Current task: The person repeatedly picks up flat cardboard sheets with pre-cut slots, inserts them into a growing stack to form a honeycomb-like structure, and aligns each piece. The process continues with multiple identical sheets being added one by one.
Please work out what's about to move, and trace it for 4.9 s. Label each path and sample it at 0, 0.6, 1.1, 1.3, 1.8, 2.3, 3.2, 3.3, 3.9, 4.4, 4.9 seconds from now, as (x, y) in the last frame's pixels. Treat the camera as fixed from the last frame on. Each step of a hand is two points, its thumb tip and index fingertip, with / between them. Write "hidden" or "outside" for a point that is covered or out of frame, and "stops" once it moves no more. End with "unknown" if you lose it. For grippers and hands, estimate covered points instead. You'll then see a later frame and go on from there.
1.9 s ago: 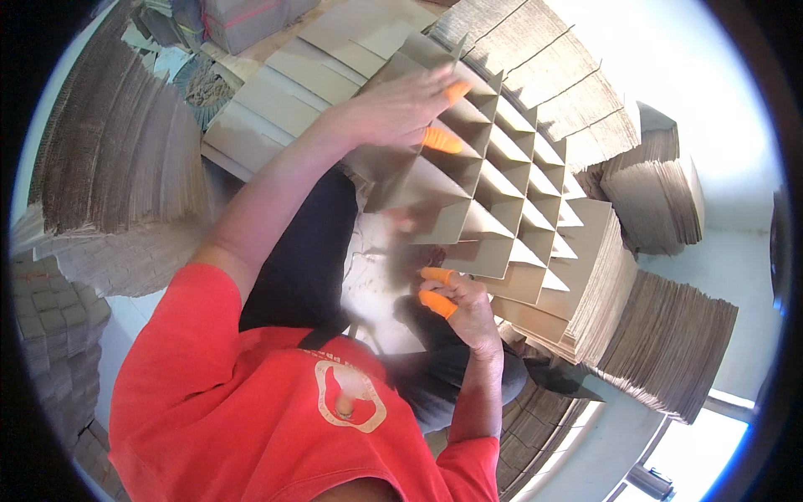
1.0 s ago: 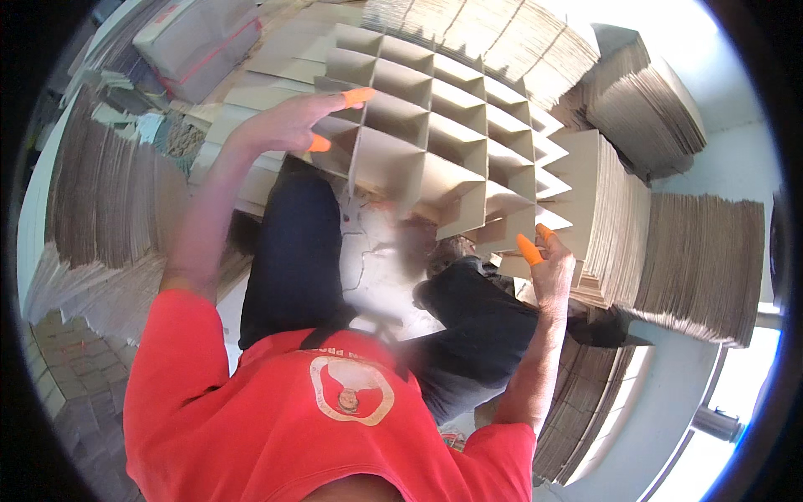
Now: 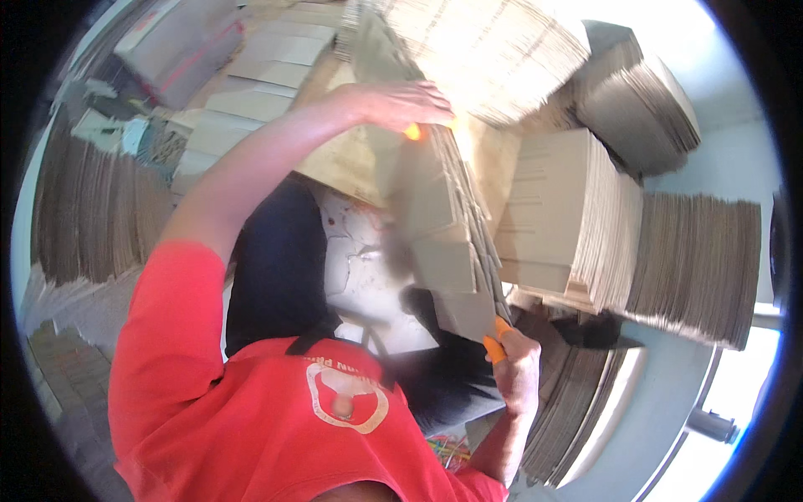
assembled cardboard divider grid: (433, 176) outside (228, 55) (243, 76) (267, 84) (272, 59) stops
short slotted cardboard sheet: (542, 203) (542, 203) (542, 203) (542, 203) (542, 203) (555, 205) (692, 113) (680, 109) (644, 100) stops
long slotted cardboard sheet: hidden hidden hidden hidden hidden hidden outside outside outside (474, 6) (467, 57)
left hand: (420, 130)/(440, 124) outside (310, 37)/(311, 35) (303, 73)/(304, 70) (304, 102)/(298, 72) (304, 95)/(291, 68) (532, 21)/outside (535, 17)/outside (544, 6)/(546, 6) (526, 58)/(531, 52) (520, 123)/(535, 110)
right hand: (489, 341)/(491, 323) (623, 480)/(681, 431) (542, 286)/(549, 272) (549, 287)/(556, 274) (574, 247)/(600, 239) (593, 236)/(597, 239) (650, 208)/(644, 203) (650, 197)/(644, 198) (613, 183)/(607, 172) (599, 183)/(596, 165) (593, 186)/(590, 185)

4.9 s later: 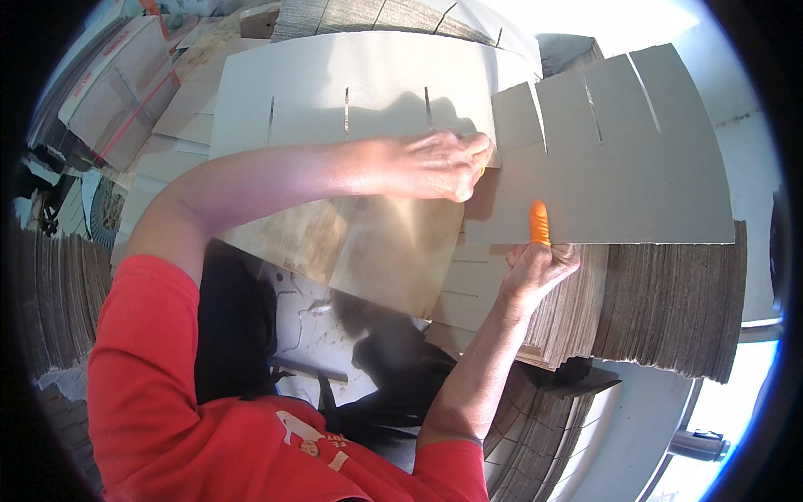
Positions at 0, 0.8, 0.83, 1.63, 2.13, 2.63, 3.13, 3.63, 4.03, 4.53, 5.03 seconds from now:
short slotted cardboard sheet: (602, 157) (587, 150) (585, 148) (581, 146) (565, 162) (559, 151) (563, 153) (573, 148) (578, 146) (578, 156) (548, 146)
long slotted cardboard sheet: (370, 107) (348, 139) (346, 139) (336, 145) (356, 196) (361, 193) (362, 192) (361, 185) (362, 193) hidden hidden
long slotted cardboard sheet: hidden hidden hidden hidden hidden (437, 1) (433, 7) (379, 36) (379, 61) (343, 154) (366, 182)
left hand: (449, 172)/(466, 154) (435, 189)/(456, 169) (434, 192)/(455, 172) (420, 193)/(435, 180) (468, 203)/(481, 146) (454, 25)/(456, 25) (490, 34)/(493, 26) (438, 83)/(439, 76) (441, 124)/(458, 111) (419, 243)/(430, 236) (455, 37)/(453, 27)
right hand: (539, 241)/(534, 242) (530, 241)/(525, 242) (530, 241)/(524, 243) (542, 239)/(528, 232) (506, 232)/(498, 209) (497, 243)/(493, 204) (500, 241)/(494, 208) (499, 242)/(495, 208) (497, 232)/(490, 214) (521, 231)/(515, 211) (496, 238)/(486, 215)

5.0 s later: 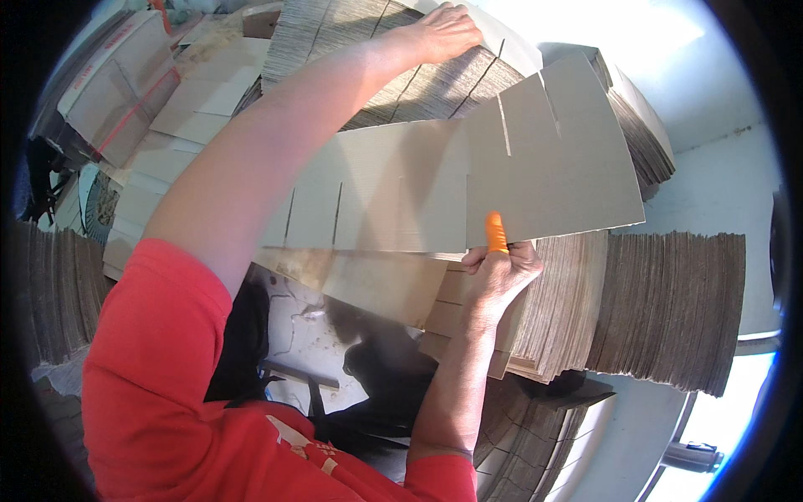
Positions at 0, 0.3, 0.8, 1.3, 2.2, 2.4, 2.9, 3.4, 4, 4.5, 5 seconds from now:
short slotted cardboard sheet: (550, 157) (546, 159) (554, 157) (552, 155) (546, 171) (525, 179) (519, 174) (526, 179) (537, 177) (513, 203) (439, 257)
long slotted cardboard sheet: hidden hidden hidden hidden hidden hidden hidden hidden hidden (359, 322) (312, 261)
long slotted cardboard sheet: (364, 188) (360, 192) (356, 191) (358, 197) (355, 239) hidden hidden hidden hidden (371, 291) (339, 228)
long slotted cardboard sheet: (452, 15) (456, 18) (375, 31) (374, 57) (358, 126) (355, 184) (367, 200) (364, 197) (351, 239) (383, 256) (363, 196)
long slotted cardboard sheet: hidden hidden hidden hidden hidden hidden (474, 28) (392, 45) (373, 135) (362, 205) (375, 170)
left hand: (459, 43)/(457, 33) (467, 36)/(463, 33) (458, 67)/(457, 61) (453, 103)/(468, 88) (438, 212)/(452, 200) (434, 270)/(438, 256) (472, 33)/(470, 26) (464, 79)/(464, 72) (459, 198)/(478, 183) (335, 313)/(372, 216) (269, 189)/(301, 172)
right hand: (494, 250)/(485, 226) (489, 252)/(483, 224) (495, 255)/(489, 228) (496, 251)/(486, 224) (536, 261)/(535, 228) (522, 261)/(520, 226) (519, 255)/(510, 227) (521, 259)/(518, 230) (500, 227)/(544, 205) (522, 216)/(535, 182) (493, 152)/(498, 161)

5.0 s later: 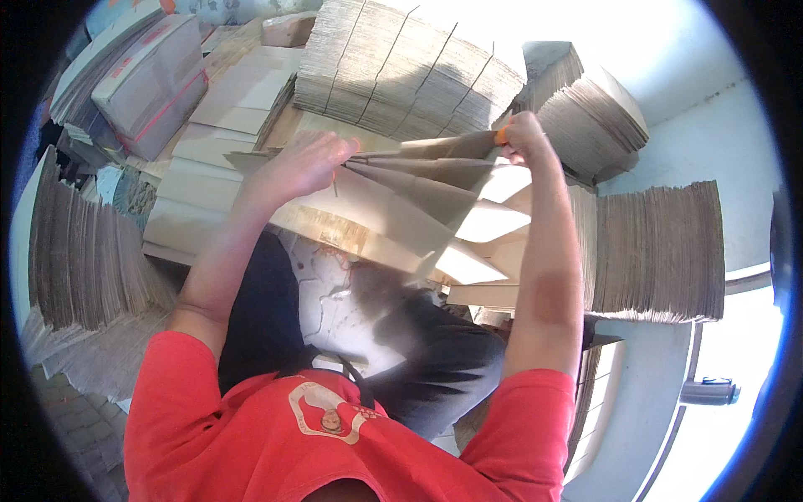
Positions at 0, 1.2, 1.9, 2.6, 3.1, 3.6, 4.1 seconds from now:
short slotted cardboard sheet: (462, 211) (467, 194) (422, 262) stops
long slotted cardboard sheet: (364, 216) (364, 200) (364, 201) (320, 204) (318, 199) (313, 196) (318, 207)
long slotted cardboard sheet: (383, 191) (372, 164) (320, 157) stops
long slotted cardboard sheet: (395, 169) (376, 141) (346, 129) (346, 129) (346, 129) (346, 129) (330, 121)
long slotted cardboard sheet: (401, 151) (381, 123) (348, 111) stops
short slotted cardboard sheet: (502, 251) (502, 251) (530, 222) (481, 164) (456, 160) (444, 166) (440, 165)
left hand: (325, 161)/(351, 147) (243, 82)/(273, 78) (299, 106)/(305, 92) (384, 213)/(387, 212) (389, 213)/(387, 212) (389, 212)/(384, 211) (419, 156)/(399, 148)
right hand: (494, 131)/(498, 138) (468, 264)/(477, 241) (556, 255)/(566, 259) (555, 218)/(576, 186) (535, 211)/(555, 177) (519, 219)/(541, 186) (512, 224)/(533, 194)

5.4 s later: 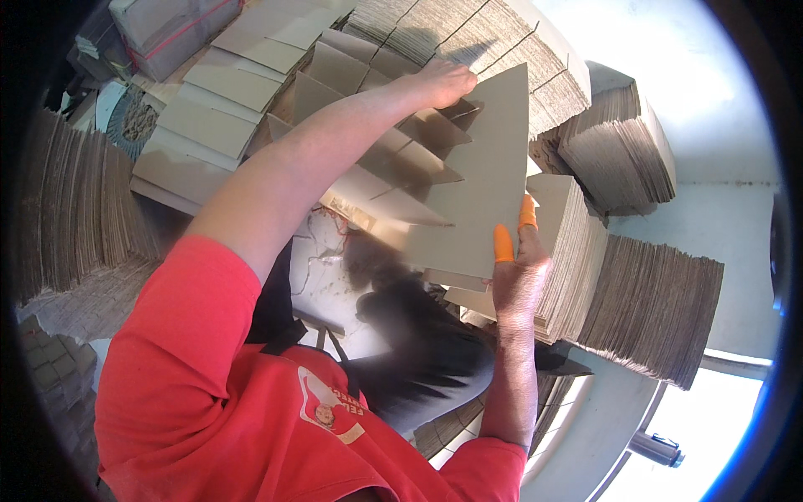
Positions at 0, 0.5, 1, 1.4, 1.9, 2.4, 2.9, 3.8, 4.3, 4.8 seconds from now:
long slotted cardboard sheet: (358, 186) (358, 186) (340, 181) (349, 181) (372, 201) (366, 196) (344, 194) (342, 188) (341, 188) (356, 200)
short slotted cardboard sheet: (479, 182) (467, 172) (471, 181) (385, 260) stops
short slotted cardboard sheet: (546, 213) (546, 213) (546, 213) (546, 213) (536, 250) (604, 255) (480, 166) (413, 145) (406, 143) (405, 153)
left hand: (452, 93)/(455, 91) (453, 90)/(451, 80) (404, 203)/(404, 203) (429, 204)/(430, 196) (456, 241)/(459, 234) (491, 263)/(522, 230) (367, 185)/(373, 174) (371, 177)/(375, 177) (377, 178)/(371, 175) (373, 173)/(381, 173)
right hand: (501, 231)/(519, 202) (485, 223)/(501, 176) (473, 220)/(481, 188) (551, 258)/(561, 247) (537, 274)/(552, 276) (604, 281)/(616, 282) (555, 209)/(590, 167) (463, 161)/(486, 120) (448, 149)/(459, 129) (391, 221)/(403, 198)

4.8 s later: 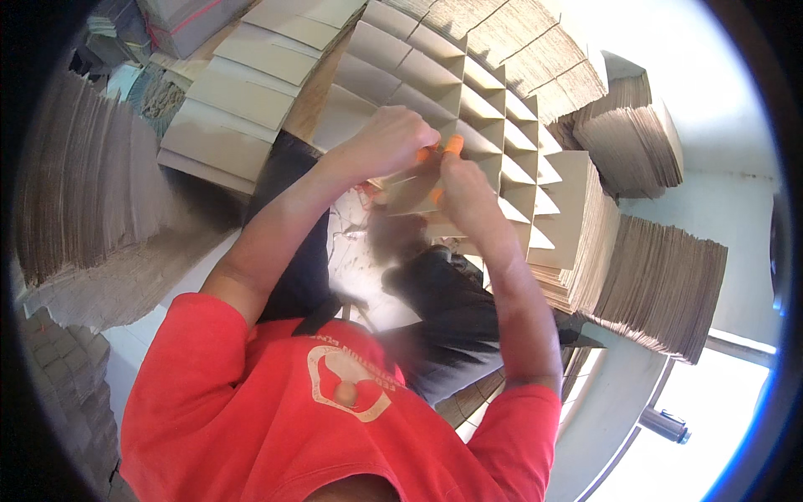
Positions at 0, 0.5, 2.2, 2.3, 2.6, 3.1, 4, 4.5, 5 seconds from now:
long slotted cardboard sheet: (401, 169) (424, 170) (368, 155) (367, 155) (362, 156) (357, 155) (354, 150) (357, 149) (376, 160)
short slotted cardboard sheet: (454, 125) (409, 198) stops
short slotted cardboard sheet: (565, 201) (559, 204) (452, 72) (451, 72) (437, 71) (425, 75) (395, 78) (400, 78) (391, 88)
left hand: (417, 145)/(424, 145) (419, 147)/(419, 140) (373, 123)/(375, 115) (374, 122)/(375, 115) (378, 118)/(374, 115) (377, 124)/(377, 116) stops
right hand: (434, 190)/(444, 169) (563, 242)/(578, 238) (519, 112)/(553, 74) (519, 113)/(552, 76) (506, 110)/(538, 74) (491, 117)/(514, 84) (431, 112)/(450, 69) (434, 109)/(444, 71) (390, 139)/(395, 110)

